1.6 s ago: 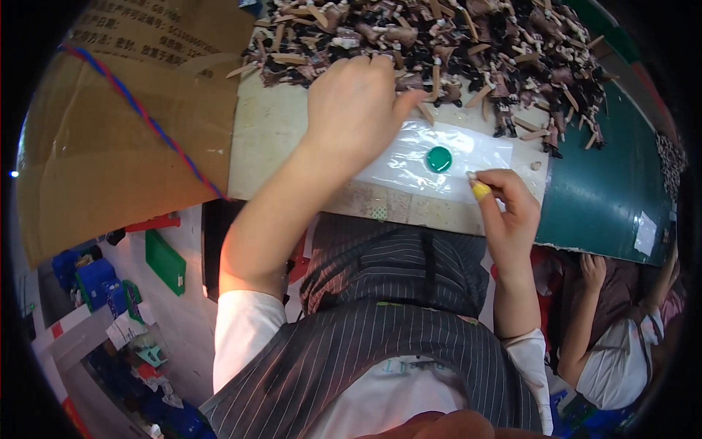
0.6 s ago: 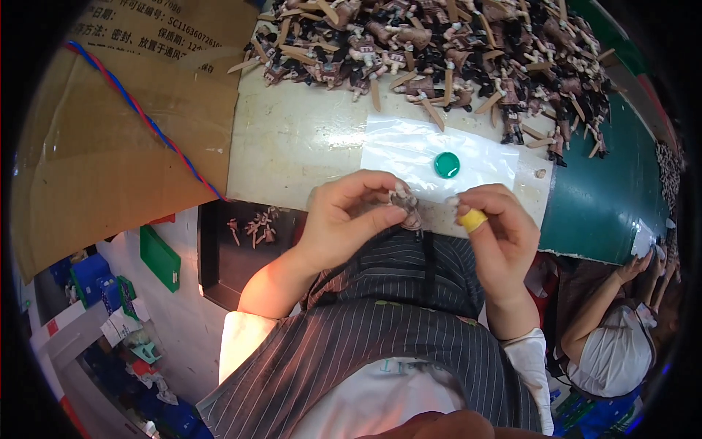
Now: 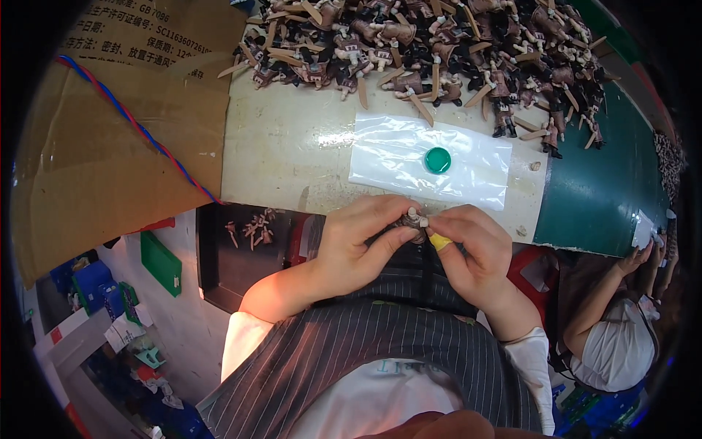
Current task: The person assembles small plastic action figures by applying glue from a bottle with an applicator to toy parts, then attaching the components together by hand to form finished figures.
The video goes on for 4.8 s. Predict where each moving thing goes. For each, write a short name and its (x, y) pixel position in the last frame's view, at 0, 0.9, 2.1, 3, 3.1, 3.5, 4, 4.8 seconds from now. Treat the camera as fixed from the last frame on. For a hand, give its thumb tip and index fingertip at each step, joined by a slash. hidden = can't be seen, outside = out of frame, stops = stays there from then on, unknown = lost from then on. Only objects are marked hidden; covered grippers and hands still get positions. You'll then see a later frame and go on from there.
brown toy figure with sword: (409, 223) (411, 235) (233, 229) hidden hidden hidden hidden hidden
brown toy figure with sword: hidden hidden hidden (438, 92) (426, 84) (371, 119) (412, 200) (426, 219)
small pale toy arm: (423, 222) (419, 235) hidden hidden hidden hidden hidden hidden
small pale toy arm: (534, 166) (534, 166) (540, 166) (468, 180) (459, 170) (445, 165) (453, 179) (439, 217)
left hand: (409, 236)/(416, 208) (405, 240)/(411, 220) (232, 228)/(223, 219) (435, 103)/(425, 77) (422, 97)/(411, 73) (361, 123)/(358, 98) (401, 204)/(407, 176) (417, 227)/(431, 200)
right hand: (439, 233)/(433, 223) (422, 244)/(424, 232) (547, 181)/(542, 164) (472, 192)/(471, 180) (466, 185)/(464, 172) (458, 183)/(453, 167) (463, 192)/(461, 176) (451, 231)/(442, 217)

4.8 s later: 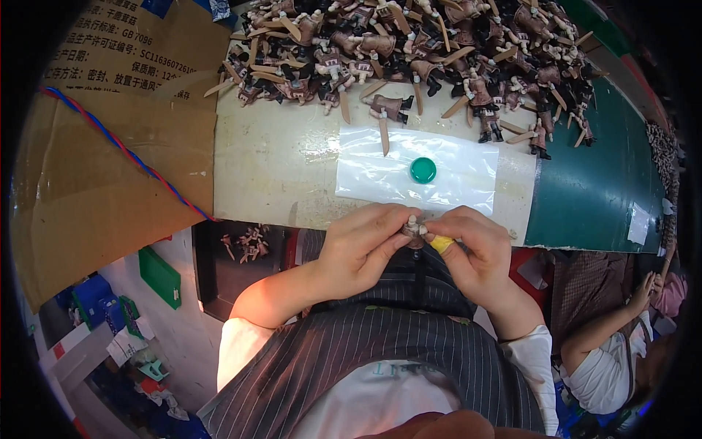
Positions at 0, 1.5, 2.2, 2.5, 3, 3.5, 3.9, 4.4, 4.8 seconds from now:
brown toy figure with sword: (412, 229) (241, 248) hidden hidden hidden hidden hidden hidden hidden
handful of small pale toy arms: hidden hidden hidden (163, 124) (124, 158) (336, 279) (537, 195) (510, 171) (510, 171)
left hand: (404, 237)/(416, 211) (255, 248)/(247, 243) (169, 115)/(161, 121) (175, 114)/(165, 121) (136, 142)/(135, 150) (356, 260)/(336, 262) (543, 199)/(537, 196) (463, 95)/(468, 63) (467, 92)/(466, 57)
right hand: (438, 239)/(428, 226) (334, 207)/(327, 201) (342, 190)/(335, 180) (339, 191)/(332, 181) (301, 227)/(295, 221) (349, 214)/(310, 208) (546, 166)/(537, 146) (511, 174)/(511, 156) (546, 216)/(547, 207)

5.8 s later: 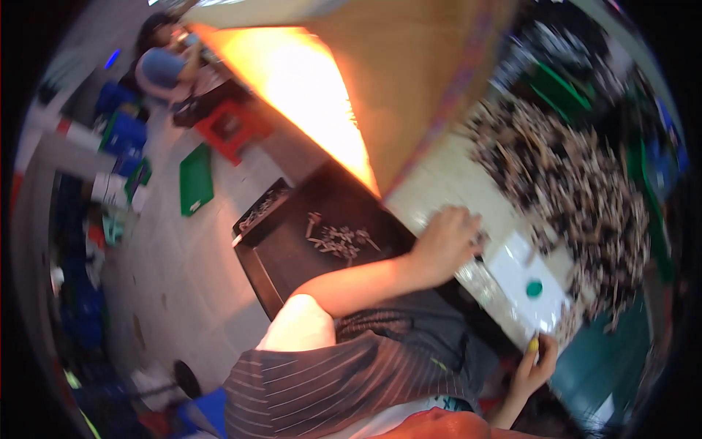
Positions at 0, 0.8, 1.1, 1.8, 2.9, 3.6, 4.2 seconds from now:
brown toy figure with sword: (476, 239) (483, 247) (483, 247) (483, 247) (492, 274) (513, 317) (516, 325)
small pale toy arm: (537, 334) hidden hidden (536, 334) (534, 297) (528, 319) (525, 328)
left hand: (474, 249)/(478, 224) (405, 106)/(400, 99) (407, 84)/(398, 79) (459, 261)/(464, 234) (488, 281)/(495, 261) (505, 319)/(517, 304) (508, 331)/(524, 318)
right hand: (535, 344)/(539, 338) (531, 326)/(536, 320) (534, 325)/(539, 318) (532, 343)/(536, 336) (534, 317)/(538, 301) (526, 333)/(531, 322) (523, 347)/(529, 330)

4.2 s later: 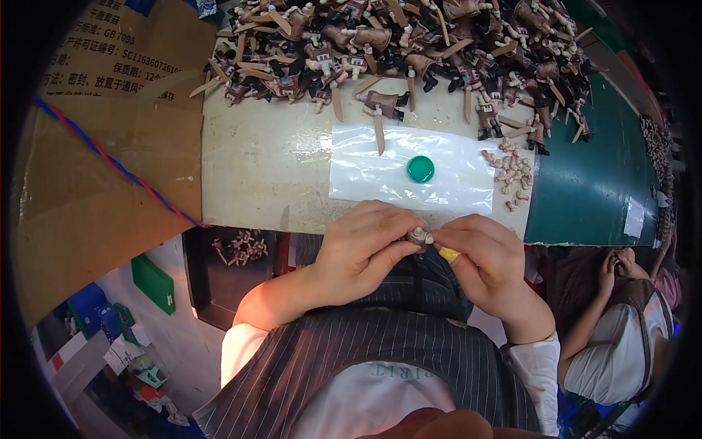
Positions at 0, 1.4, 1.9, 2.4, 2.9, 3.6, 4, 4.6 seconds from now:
brown toy figure with sword: (417, 237) (349, 264) (250, 252) hidden hidden hidden hidden hidden
brown toy figure with sword: (384, 104) (384, 104) (384, 104) (384, 104) (384, 104) (360, 108) (320, 143) (374, 206)
small pale toy arm: (429, 237) (358, 263) hidden hidden hidden hidden hidden hidden
small pale toy arm: hidden hidden hidden hidden (510, 192) (493, 218) (443, 181) (431, 176)
left hand: (412, 248)/(419, 223) (340, 269)/(337, 255) (277, 264)/(259, 257) (289, 252)/(271, 248) (363, 134)/(350, 116) (365, 122)/(355, 93) (332, 158)/(315, 123) (370, 214)/(367, 186)
right hand: (453, 251)/(439, 233) (380, 268)/(375, 257) (411, 263)/(412, 258) (463, 256)/(466, 250) (516, 205)/(521, 220) (490, 225)/(496, 216) (455, 192)/(452, 181) (451, 191)/(442, 178)

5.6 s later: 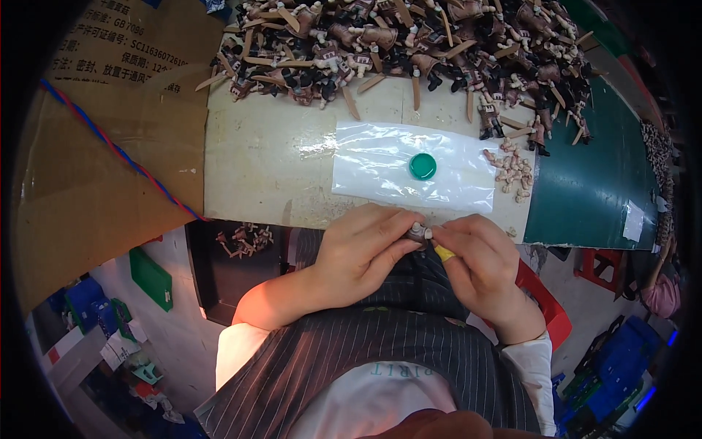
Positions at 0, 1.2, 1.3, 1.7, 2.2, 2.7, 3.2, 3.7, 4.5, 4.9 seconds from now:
brown toy figure with sword: (417, 233) (402, 245) (402, 251) (244, 240) hidden hidden hidden hidden hidden hidden
brown toy figure with sword: hidden hidden hidden hidden hidden (326, 49) (355, 203) (399, 217) (418, 248) (414, 245)
small pale toy arm: (428, 233) (409, 244) (407, 249) hidden hidden hidden hidden hidden hidden hidden
small pale toy arm: hidden hidden hidden hidden (521, 190) (463, 201) (431, 173) (436, 207) (428, 245) (422, 243)
left hand: (409, 246)/(420, 216) (396, 252)/(402, 233) (392, 253)/(398, 237) (250, 244)/(244, 236) (243, 221)/(232, 212) (330, 55)/(326, 39) (343, 191)/(344, 170) (390, 217)/(397, 198) (415, 255)/(420, 232) (410, 254)/(413, 232)
right hand: (448, 249)/(438, 229) (419, 257)/(417, 243) (416, 260)/(413, 246) (493, 224)/(498, 213) (529, 209)/(526, 192) (476, 210)/(474, 199) (451, 190)/(441, 172) (452, 212)/(447, 200) (440, 251)/(435, 244) (430, 251)/(428, 243)

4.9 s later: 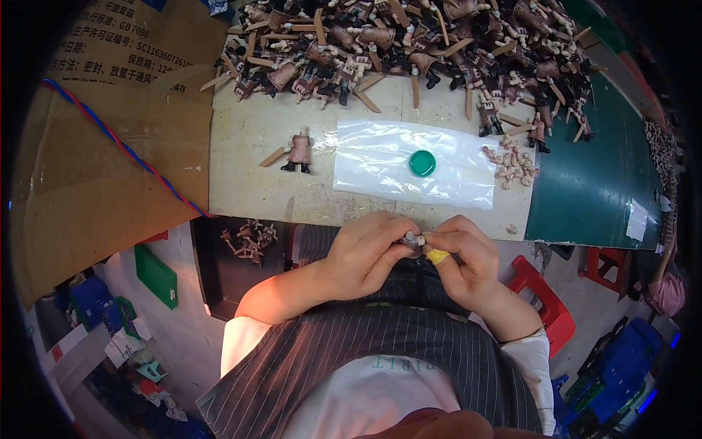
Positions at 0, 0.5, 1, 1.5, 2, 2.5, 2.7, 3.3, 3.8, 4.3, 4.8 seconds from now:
brown toy figure with sword: (414, 241) (405, 246) (242, 240) hidden hidden hidden hidden hidden hidden hidden hidden
brown toy figure with sword: (298, 150) (298, 150) (298, 150) (298, 150) (313, 187) (360, 212) (362, 210) (379, 216) (382, 210) (406, 221) (399, 233)
small pale toy arm: hidden hidden hidden (509, 178) (448, 176) (432, 169) (432, 169) (430, 167) (419, 192) (415, 215) (407, 229)
left hand: (409, 250)/(412, 228) (391, 262)/(392, 255) (248, 243)/(243, 240) (299, 163)/(279, 142) (321, 193)/(313, 168) (359, 218)/(360, 192) (361, 215)/(361, 192) (374, 222)/(377, 197) (375, 215)/(379, 186) (393, 225)/(402, 200) (394, 235)/(400, 217)
right hand: (430, 247)/(427, 239) (432, 247)/(431, 237) (526, 204)/(526, 189) (523, 199)/(515, 182) (464, 189)/(456, 177) (452, 185)/(442, 172) (452, 186)/(441, 170) (448, 182)/(437, 169) (441, 204)/(427, 189) (432, 224)/(423, 214) (421, 238)/(416, 229)

